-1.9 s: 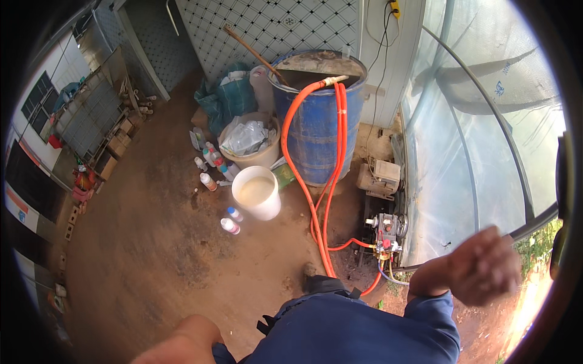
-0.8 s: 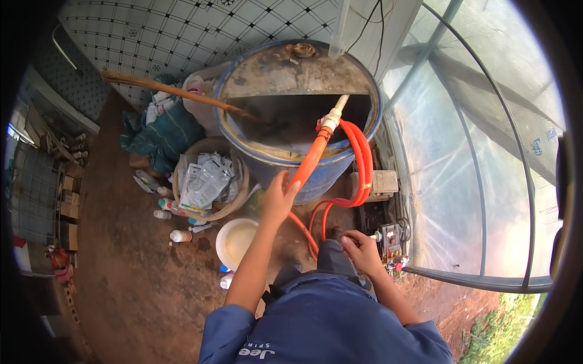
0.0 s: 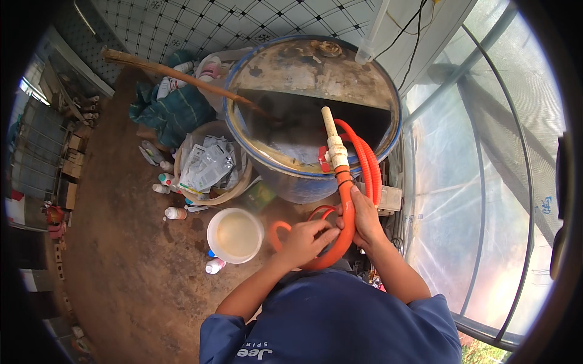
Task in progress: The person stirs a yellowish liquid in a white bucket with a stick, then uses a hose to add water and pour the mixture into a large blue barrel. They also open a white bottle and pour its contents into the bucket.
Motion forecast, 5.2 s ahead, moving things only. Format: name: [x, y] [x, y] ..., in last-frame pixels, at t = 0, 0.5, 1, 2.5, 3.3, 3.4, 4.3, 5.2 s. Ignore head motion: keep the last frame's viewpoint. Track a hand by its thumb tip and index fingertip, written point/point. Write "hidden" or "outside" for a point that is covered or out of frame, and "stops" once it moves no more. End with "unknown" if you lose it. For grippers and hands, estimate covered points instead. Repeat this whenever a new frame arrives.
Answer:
orange hose with white nozzle and red valve: [341, 248] [370, 267] [366, 266] [397, 243] [381, 207] [381, 206] [319, 218] [319, 218]
left hand: [335, 234]/[329, 234] [351, 180]/[348, 172] [333, 179]/[324, 170] [281, 225]/[281, 218] [268, 262]/[267, 257] [268, 267]/[267, 262] [245, 290]/[246, 288] [222, 260]/[232, 259]
right hand: [354, 185]/[343, 195] [383, 192]/[370, 207] [372, 193]/[355, 205] [415, 151]/[401, 165] [393, 138]/[393, 153] [392, 138]/[395, 153] [309, 207]/[309, 197] [300, 231]/[303, 231]

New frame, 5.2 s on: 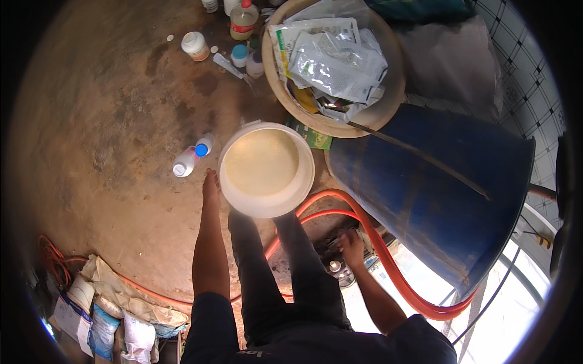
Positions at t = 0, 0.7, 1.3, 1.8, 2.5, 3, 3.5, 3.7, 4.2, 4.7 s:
long thin dark stirring stick: [421, 155] [477, 223] [346, 256] [304, 230] [283, 241] [264, 225] [298, 222] [278, 219] [274, 240] [304, 227]
left hand: [207, 168]/[216, 170] [233, 218]/[229, 211] [331, 311]/[328, 306] [324, 281]/[341, 276] [321, 297]/[327, 297] [301, 285]/[302, 285] [325, 282]/[327, 285] [308, 284]/[308, 282] [313, 295]/[312, 297] [335, 289]/[335, 285]
right hand: [342, 237]/[341, 237] [501, 237]/[496, 238] [336, 260]/[337, 261] [304, 215]/[295, 215] [277, 230]/[277, 237] [254, 207]/[255, 215] [292, 206]/[291, 213] [269, 201]/[268, 208] [262, 228]/[263, 233] [295, 214]/[294, 217]

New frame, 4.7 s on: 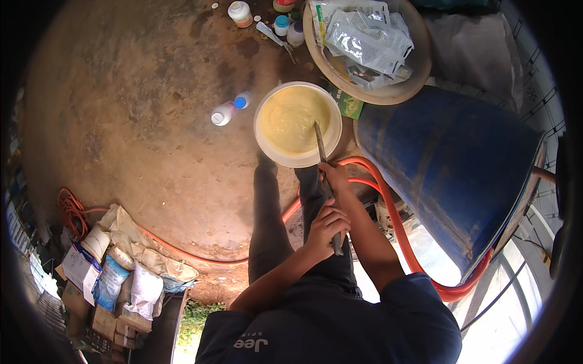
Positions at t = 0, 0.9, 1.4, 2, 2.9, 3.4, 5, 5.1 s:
long thin dark stirring stick: [326, 175] [300, 160] [330, 182] [303, 167] [298, 167] [308, 193] [311, 167] [310, 166]
left hand: [346, 234]/[347, 229] [338, 208]/[337, 210] [354, 236]/[357, 235] [333, 226]/[334, 222] [327, 222]/[326, 221] [331, 249]/[333, 246] [329, 228]/[331, 226] [326, 226]/[327, 224]
right hand: [319, 165]/[318, 168] [291, 149]/[292, 156] [325, 172]/[324, 179] [296, 156]/[295, 161] [292, 157]/[292, 159] [302, 186]/[303, 189] [307, 156]/[306, 158] [304, 154]/[304, 155]

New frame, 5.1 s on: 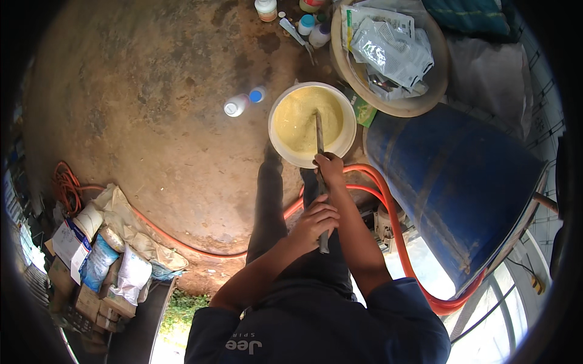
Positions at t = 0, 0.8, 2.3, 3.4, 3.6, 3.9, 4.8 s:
long thin dark stirring stick: [322, 167] [332, 181] [300, 160] [302, 191] [329, 190] [313, 162] [307, 165]
left hand: [333, 229]/[335, 227] [346, 239]/[349, 237] [319, 219]/[319, 216] [326, 251]/[328, 247] [343, 250]/[347, 245] [328, 225]/[329, 223] [326, 225]/[325, 226]
right hand: [316, 155]/[315, 157] [327, 170]/[325, 174] [292, 148]/[293, 153] [295, 182]/[295, 185] [320, 182]/[319, 182] [307, 151]/[307, 152] [301, 155]/[304, 155]

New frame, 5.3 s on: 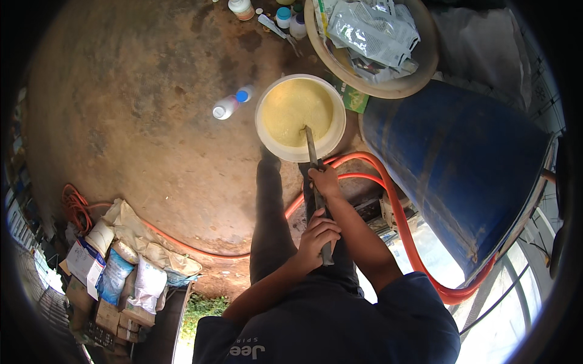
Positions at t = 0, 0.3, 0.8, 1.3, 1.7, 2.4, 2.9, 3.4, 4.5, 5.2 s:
long thin dark stirring stick: [316, 180] [310, 165] [293, 181] [321, 176] [288, 174] [319, 180] [315, 154] [296, 183] [314, 180] [296, 176]
left hand: [333, 243]/[336, 238] [329, 226]/[327, 226] [322, 237]/[320, 238] [338, 241]/[338, 235] [320, 224]/[318, 225] [343, 231]/[344, 233] [342, 213]/[342, 213] [328, 233]/[329, 233] [340, 232]/[341, 232] [327, 231]/[328, 231]
right hand: [309, 169]/[309, 172] [305, 157]/[311, 155] [288, 172]/[292, 171] [314, 169]/[316, 170] [282, 164]/[284, 171] [312, 172]/[312, 178] [310, 141]/[310, 147] [291, 169]/[292, 177] [309, 164]/[310, 172] [291, 166]/[292, 171]

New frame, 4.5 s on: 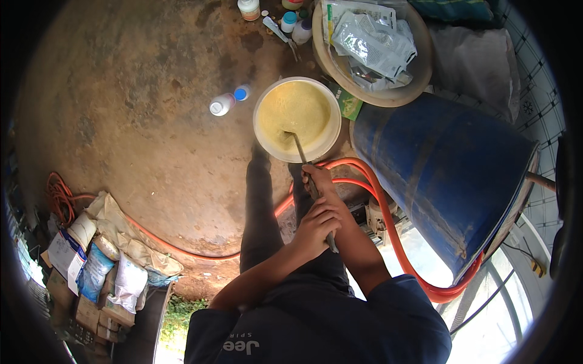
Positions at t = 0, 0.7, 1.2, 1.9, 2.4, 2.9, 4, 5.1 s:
long thin dark stirring stick: [310, 178] [292, 174] [319, 164] [308, 184] [315, 146] [296, 183] [307, 179] [345, 194]
left hand: [335, 229]/[337, 228] [322, 228]/[324, 228] [340, 218]/[341, 217] [337, 233]/[338, 233] [337, 198]/[339, 197] [326, 233]/[327, 233] [337, 233]/[341, 232] [285, 220]/[288, 212]
right hand: [303, 165]/[303, 172] [285, 165]/[286, 170] [313, 151]/[311, 158] [301, 172]/[301, 179] [307, 132]/[305, 140] [289, 173]/[289, 179] [299, 169]/[299, 174] [365, 235]/[361, 226]

